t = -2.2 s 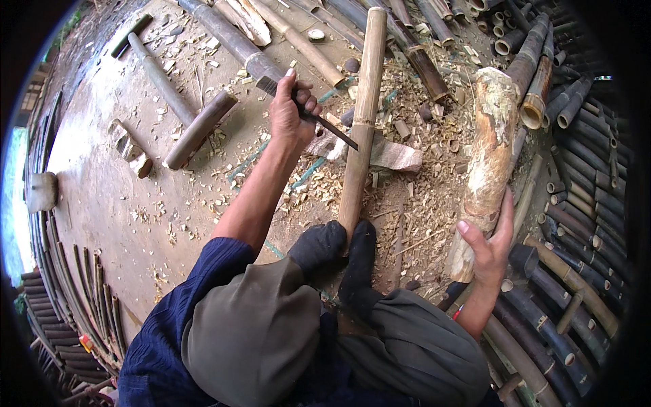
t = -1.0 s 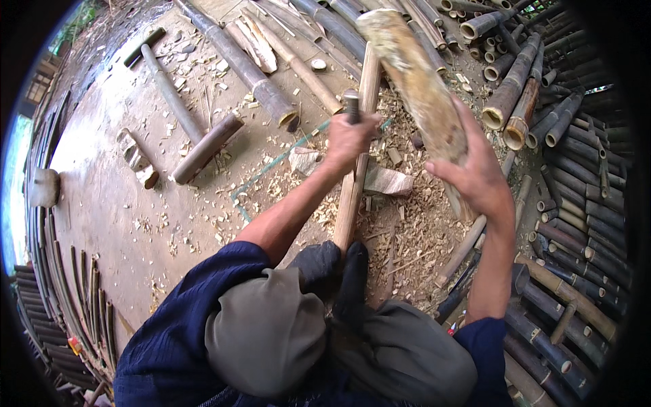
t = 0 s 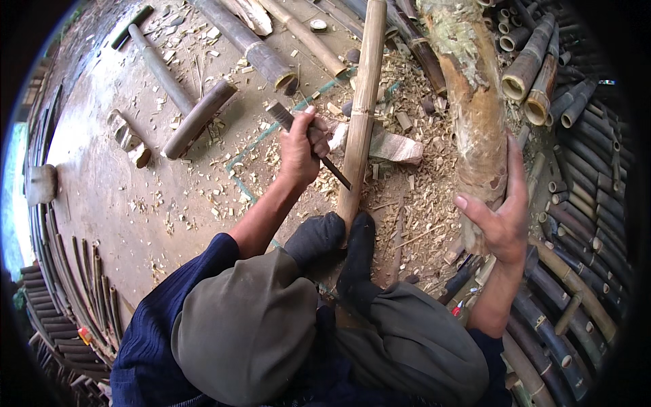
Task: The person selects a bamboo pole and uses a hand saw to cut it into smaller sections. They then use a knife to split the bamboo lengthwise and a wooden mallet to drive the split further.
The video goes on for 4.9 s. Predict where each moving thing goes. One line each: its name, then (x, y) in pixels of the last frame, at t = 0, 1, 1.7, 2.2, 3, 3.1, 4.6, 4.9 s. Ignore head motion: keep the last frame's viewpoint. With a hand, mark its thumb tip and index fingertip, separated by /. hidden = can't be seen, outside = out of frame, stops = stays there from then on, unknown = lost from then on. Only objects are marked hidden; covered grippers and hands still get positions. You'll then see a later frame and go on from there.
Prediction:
dark metal chisel: (309, 146) (297, 160) (361, 163) (320, 166) (315, 163) (314, 160) (295, 188) (295, 188)
wooden log mallet: (476, 117) (479, 113) (392, 116) (410, 132) (442, 207) stops
thin bamboo strip: hidden hidden hidden hidden (364, 147) (365, 148) (358, 170) (358, 169)
left hand: (316, 109)/(322, 128) (299, 122)/(309, 143) (382, 145)/(376, 159) (332, 135)/(332, 145) (311, 125)/(310, 141) (310, 123)/(310, 139) (360, 202)/(354, 207) (358, 160)/(368, 178)
right hand: (467, 197)/(500, 124) (468, 195)/(505, 114) (444, 185)/(435, 103) (432, 200)/(445, 134) (349, 215)/(361, 219) (351, 216)/(362, 220) (335, 270)/(341, 272) (335, 268)/(340, 269)

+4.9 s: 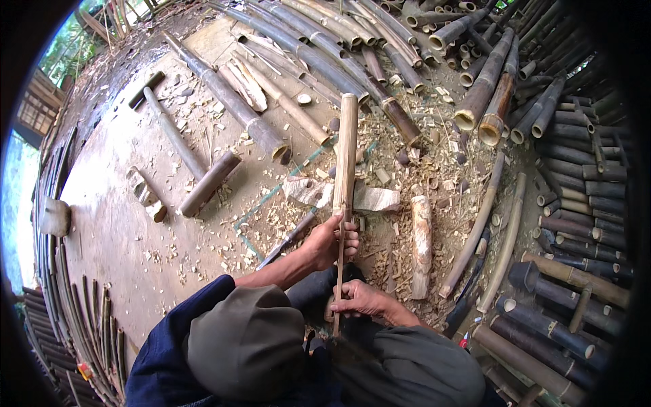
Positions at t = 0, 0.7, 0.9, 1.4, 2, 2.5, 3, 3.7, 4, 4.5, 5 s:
dark metal chisel: (289, 238) (289, 238) (289, 238) (293, 228) (297, 221) (285, 198) (376, 177) (383, 175) (374, 189) (364, 203) (315, 175)
wooden log mallet: (421, 246) (421, 246) (421, 246) (421, 246) (421, 246) (421, 246) (426, 250) (447, 219) (497, 178) (378, 186) (454, 201)
thin bamboo strip: (343, 222) (344, 211) (355, 181) (335, 190) hidden hidden hidden hidden hidden hidden hidden
left hand: (342, 215)/(353, 230) (339, 202)/(342, 218) (356, 208)/(354, 237) (349, 201)/(351, 199) (293, 229)/(284, 218) (296, 181)/(293, 174) (401, 180)/(391, 169) (413, 181)/(395, 186) (400, 195)/(387, 195) (381, 212)/(384, 209) (318, 153)/(316, 161)
right hand: (330, 308)/(336, 310) (333, 318)/(331, 317) (333, 324)/(346, 319) (366, 270)/(364, 248) (466, 382)/outside (451, 296)/(420, 291) (416, 264)/(430, 254) (435, 254)/(441, 226) (456, 224)/(478, 197) (388, 230)/(404, 180) (434, 245)/(458, 207)

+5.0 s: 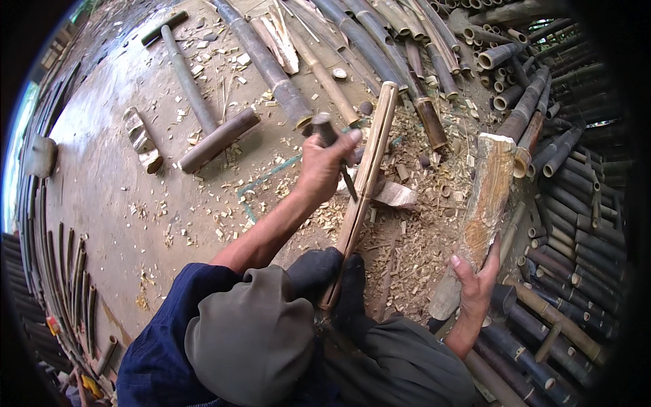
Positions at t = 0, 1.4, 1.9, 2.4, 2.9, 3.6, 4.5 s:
dark metal chisel: (337, 155) hidden hidden (413, 246) (430, 193) stops
wooden log mallet: (478, 219) (380, 175) (381, 189) (439, 243) (447, 260) stops
pale slotted bamboo pole: (361, 195) (361, 195) (361, 195) (361, 195) (355, 192) (346, 207) (355, 207)
curved knife with wooden handle: (463, 291) (463, 291) (463, 291) (463, 291) (473, 259) (482, 260) (367, 257)
left hand: (361, 136)/(355, 143) (357, 185)/(357, 178) (348, 197)/(347, 187) (402, 288)/(426, 282) (343, 213)/(335, 207) (346, 237)/(334, 225) (355, 234)/(344, 223)
right hand: (457, 257)/(480, 225) (379, 246)/(425, 186) (372, 235)/(413, 196) (428, 247)/(410, 232) (478, 236)/(488, 236) (488, 265)/(482, 255) (376, 250)/(363, 247)

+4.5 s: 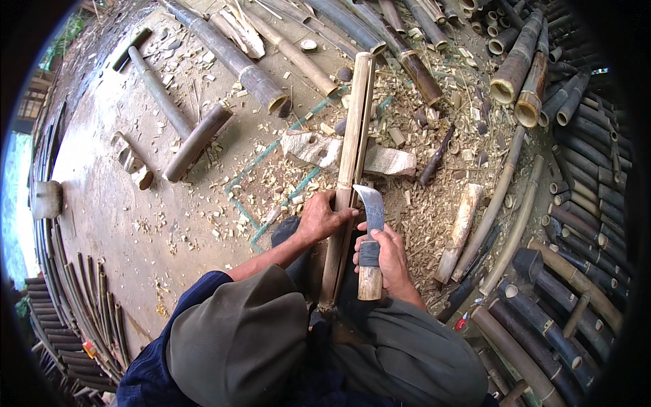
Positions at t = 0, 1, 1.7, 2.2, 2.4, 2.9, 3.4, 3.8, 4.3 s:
curved knife with wooden handle: (371, 236) (368, 217) (369, 234) (372, 213) (370, 217) (379, 166) (398, 92) (388, 193) (372, 231)
right hand: (374, 230)/(362, 227) (368, 208)/(358, 206) (371, 223)/(361, 221) (374, 201)/(364, 201) (370, 201)/(361, 201) (380, 151)/(369, 151) (395, 79)/(385, 83) (377, 204)/(376, 185) (366, 247)/(376, 208)

